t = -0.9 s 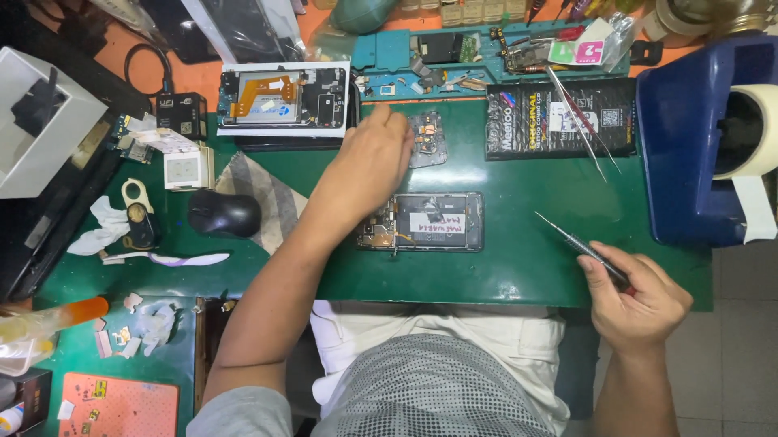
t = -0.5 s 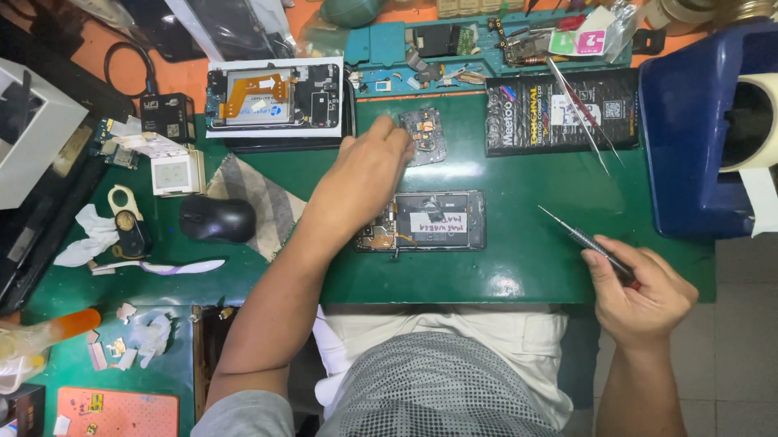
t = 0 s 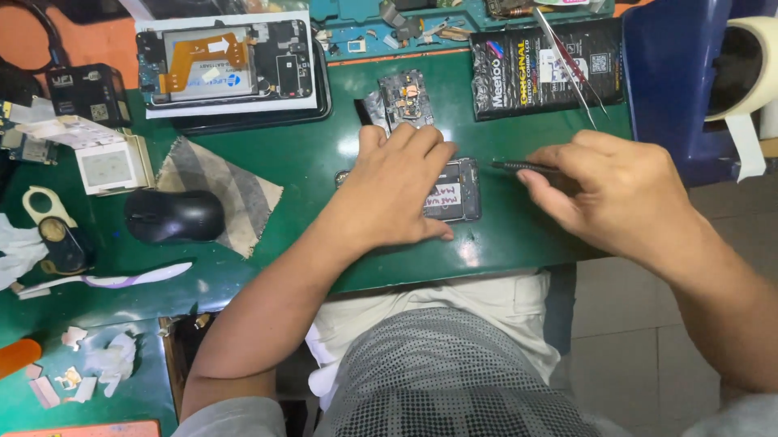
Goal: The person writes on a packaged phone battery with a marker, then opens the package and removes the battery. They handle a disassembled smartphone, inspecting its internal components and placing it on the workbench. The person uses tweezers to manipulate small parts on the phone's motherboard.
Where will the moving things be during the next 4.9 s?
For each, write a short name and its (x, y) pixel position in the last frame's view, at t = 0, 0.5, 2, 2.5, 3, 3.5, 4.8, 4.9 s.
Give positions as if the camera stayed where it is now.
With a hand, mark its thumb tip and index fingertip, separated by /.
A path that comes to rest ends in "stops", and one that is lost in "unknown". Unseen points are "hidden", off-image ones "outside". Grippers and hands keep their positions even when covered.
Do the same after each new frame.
small black precision screwdriver: (525, 168) (506, 164) (501, 164) (505, 157) (504, 163) (506, 192) hidden hidden
left hand: (450, 239)/(448, 150) (449, 233)/(438, 163) (455, 237)/(440, 166) (470, 217)/(449, 159) (464, 197)/(453, 165) (459, 236)/(462, 154) (460, 236)/(458, 162) (462, 236)/(464, 159)
right hand: (525, 173)/(533, 162) (509, 171)/(520, 154) (498, 171)/(523, 142) (503, 158)/(554, 140) (510, 166)/(550, 163) (506, 195)/(552, 198) (500, 181)/(512, 173) (476, 183)/(548, 178)

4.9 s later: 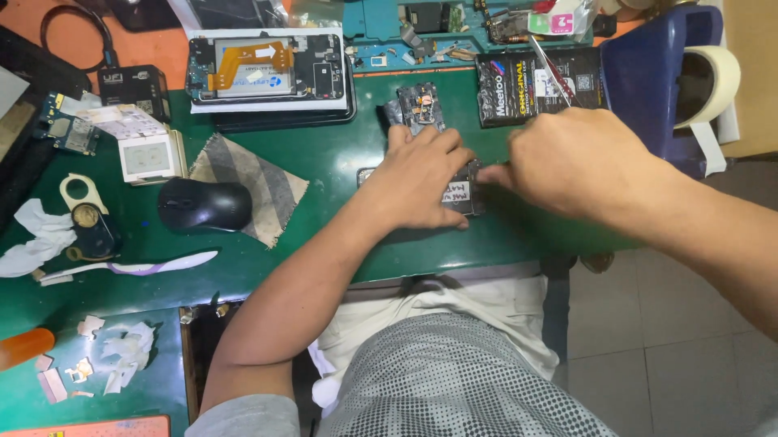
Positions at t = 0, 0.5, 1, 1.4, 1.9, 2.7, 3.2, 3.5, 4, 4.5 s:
small black precision screwdriver: hidden (471, 176) (481, 178) (489, 180) (494, 177) (502, 172) (492, 173) hidden hidden hidden
left hand: (467, 228)/(468, 159) (470, 185)/(501, 102) (483, 213)/(489, 94) (475, 211)/(486, 92) (467, 232)/(488, 114) (466, 223)/(488, 111) (465, 225)/(486, 110) (465, 226)/(484, 111) (463, 226)/(483, 112) (483, 219)/(488, 107)
right hand: (482, 175)/(543, 172) (484, 195)/(488, 160) (485, 183)/(504, 134) (495, 203)/(461, 134) (482, 188)/(503, 158) (517, 173)/(519, 168) (498, 177)/(533, 177) (528, 172)/(518, 173) (510, 164)/(500, 152) (501, 184)/(492, 148)

